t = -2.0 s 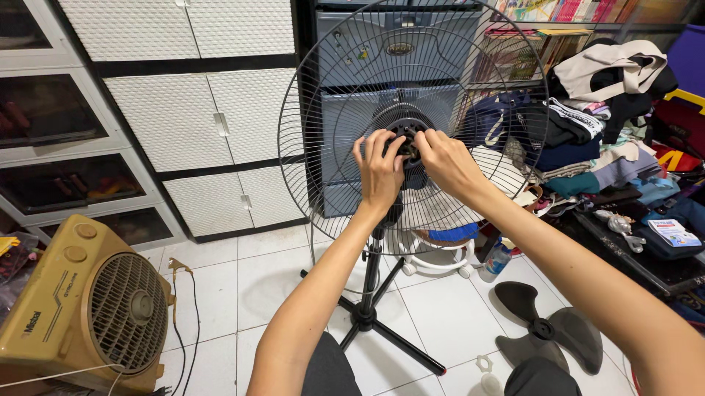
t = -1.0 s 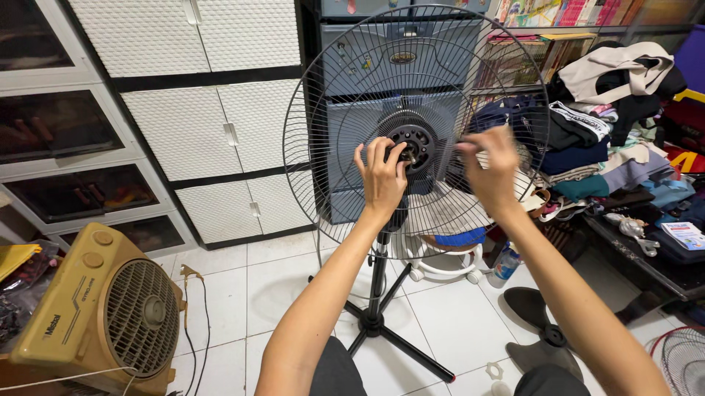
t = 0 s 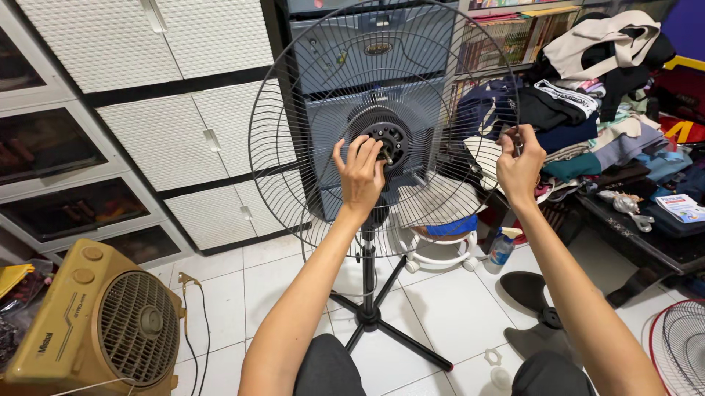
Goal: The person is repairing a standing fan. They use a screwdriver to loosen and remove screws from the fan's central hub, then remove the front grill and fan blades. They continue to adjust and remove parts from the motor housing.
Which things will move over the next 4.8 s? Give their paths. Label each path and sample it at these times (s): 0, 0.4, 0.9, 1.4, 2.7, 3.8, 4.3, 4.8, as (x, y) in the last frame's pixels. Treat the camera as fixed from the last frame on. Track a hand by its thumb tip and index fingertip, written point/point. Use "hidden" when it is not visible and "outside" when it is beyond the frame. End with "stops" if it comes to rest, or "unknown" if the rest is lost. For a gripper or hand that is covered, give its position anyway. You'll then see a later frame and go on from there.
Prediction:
small screwdriver: (515, 143) (515, 144) (511, 143) (511, 144) (510, 144) (508, 131) (510, 129) (508, 136)
left hand: (381, 159)/(380, 144) (391, 161)/(378, 145) (382, 161)/(385, 146) (378, 159)/(382, 145) (387, 153)/(369, 134) (390, 154)/(367, 126) stops
right hand: (506, 135)/(507, 135) (503, 136)/(507, 132) (502, 135)/(505, 130) (498, 136)/(504, 123) (495, 139)/(500, 125) (498, 118)/(502, 129) (498, 113)/(498, 126) (497, 119)/(499, 133)

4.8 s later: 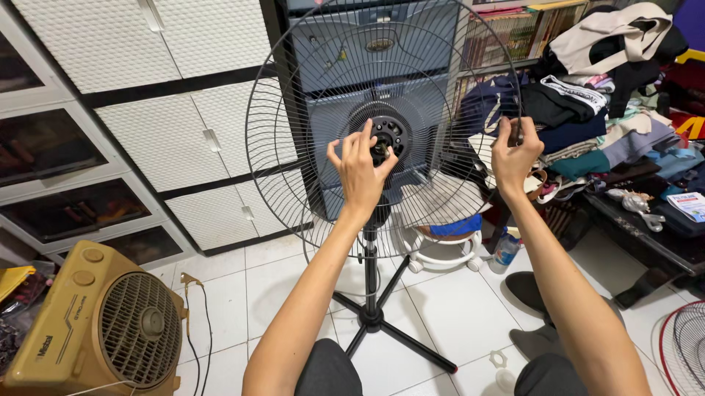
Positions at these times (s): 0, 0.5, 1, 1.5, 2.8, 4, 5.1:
small screwdriver: (515, 133) (493, 134) (467, 135) (440, 136) (409, 130) (407, 126) hidden
left hand: (392, 150)/(370, 123) (392, 150)/(370, 122) (395, 152)/(370, 121) (396, 156)/(373, 122) (397, 159)/(375, 122) stops
right hand: (505, 115)/(506, 130) (514, 129)/(550, 118) (496, 161)/(483, 167) (428, 138)/(422, 132) (404, 131)/(398, 119) (404, 125)/(404, 112) (389, 145)/(385, 123)

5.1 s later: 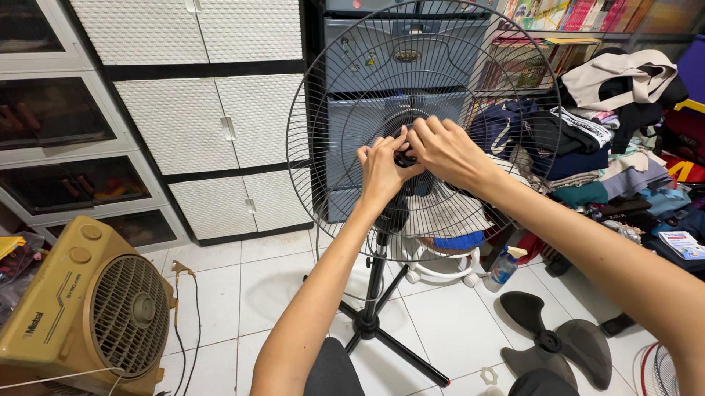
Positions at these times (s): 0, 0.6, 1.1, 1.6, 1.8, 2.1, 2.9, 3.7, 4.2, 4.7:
left hand: (426, 170)/(404, 129) (426, 167)/(405, 126) (423, 171)/(403, 128) (426, 169)/(405, 127) (425, 170)/(406, 128) (425, 169)/(406, 128) (425, 172)/(405, 129) (425, 170)/(406, 128) (426, 175)/(402, 128) (413, 160)/(412, 140)
right hand: (421, 152)/(419, 130) (424, 153)/(420, 139) (429, 150)/(421, 134) (427, 149)/(429, 139) (425, 150)/(434, 138) (424, 148)/(436, 140) (442, 148)/(438, 138) (427, 150)/(424, 137) (418, 146)/(431, 138) (424, 148)/(437, 138)

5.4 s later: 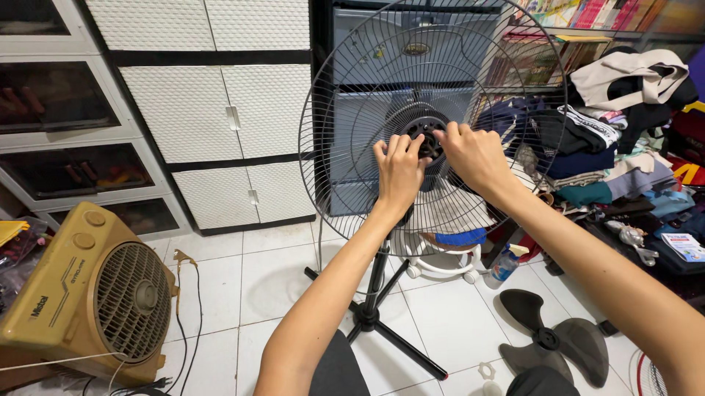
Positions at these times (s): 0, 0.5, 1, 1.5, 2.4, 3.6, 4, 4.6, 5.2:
small screwdriver: hidden hidden (477, 134) (527, 169) (479, 186) (519, 225) (528, 236) (464, 154) (453, 160)
left hand: (427, 159)/(422, 136) (428, 157)/(424, 136) (429, 161)/(424, 140) (429, 166)/(423, 144) (410, 161)/(433, 146) (421, 156)/(436, 155) (432, 168)/(449, 143) (421, 155)/(452, 132) (419, 156)/(444, 140)
right hand: (436, 136)/(456, 141) (446, 149)/(442, 141) (465, 131)/(475, 131) (518, 166)/(518, 173) (484, 192)/(491, 196) (507, 212)/(512, 207) (517, 218)/(533, 219) (465, 172)/(458, 151) (451, 164)/(454, 162)

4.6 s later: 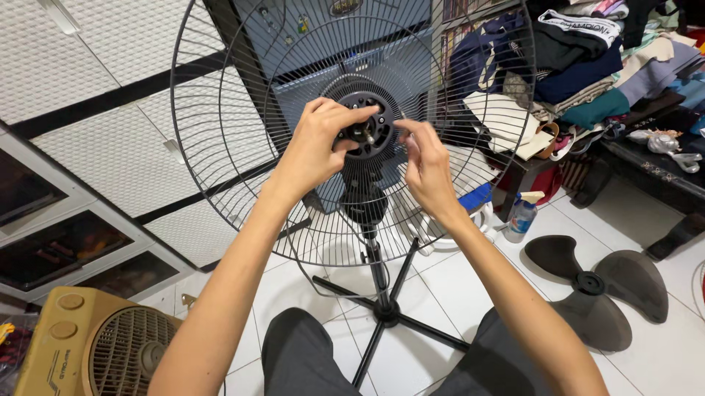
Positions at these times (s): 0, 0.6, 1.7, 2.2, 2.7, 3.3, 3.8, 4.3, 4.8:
small screwdriver: (405, 125) (393, 138) (404, 136) (421, 135) (381, 175) (373, 167) (380, 167) (401, 186) (420, 153)
left hand: (351, 145)/(374, 107) (352, 145)/(372, 118) (338, 143)/(371, 102) (336, 145)/(368, 94) (344, 143)/(374, 98) (361, 142)/(380, 106) (357, 143)/(377, 115) (355, 139)/(375, 112) (357, 141)/(374, 104)
right hand: (413, 147)/(396, 124) (393, 143)/(395, 139) (395, 140)/(397, 136) (412, 140)/(413, 133) (373, 167)/(372, 159) (372, 172)/(372, 168) (376, 167)/(373, 163) (394, 182)/(396, 176) (422, 144)/(415, 145)

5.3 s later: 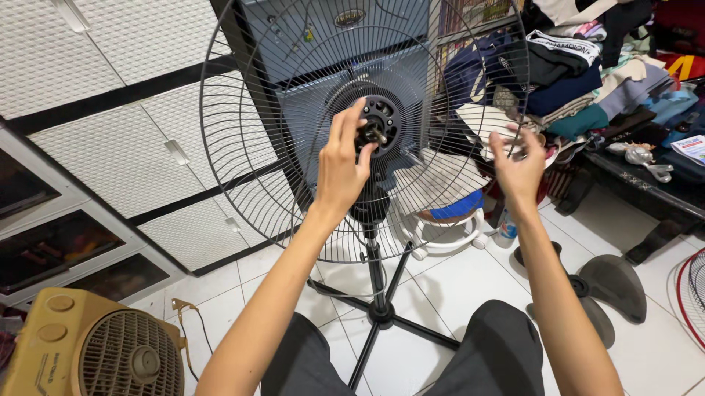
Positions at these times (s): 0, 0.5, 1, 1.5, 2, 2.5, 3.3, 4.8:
black wire fan grill: (368, 119) (364, 124) (468, 191) (568, 272) (481, 320) (462, 314) (465, 302) (465, 302)
small screwdriver: (514, 143) (506, 158) (627, 221) outside (577, 314) (545, 331) (498, 243) (409, 156)
left hand: (374, 147)/(365, 99) (255, 201)/(251, 182) (350, 279)/(352, 261) (472, 295)/(466, 277) (411, 337)/(412, 330) (406, 324)/(404, 319) (387, 196)/(359, 165) (382, 180)/(368, 123)
right hand: (493, 133)/(509, 126) (490, 142)/(480, 147) (605, 190)/(593, 196) outside (567, 313)/(570, 323) (541, 334)/(543, 331) (496, 244)/(497, 238) (388, 154)/(398, 109)

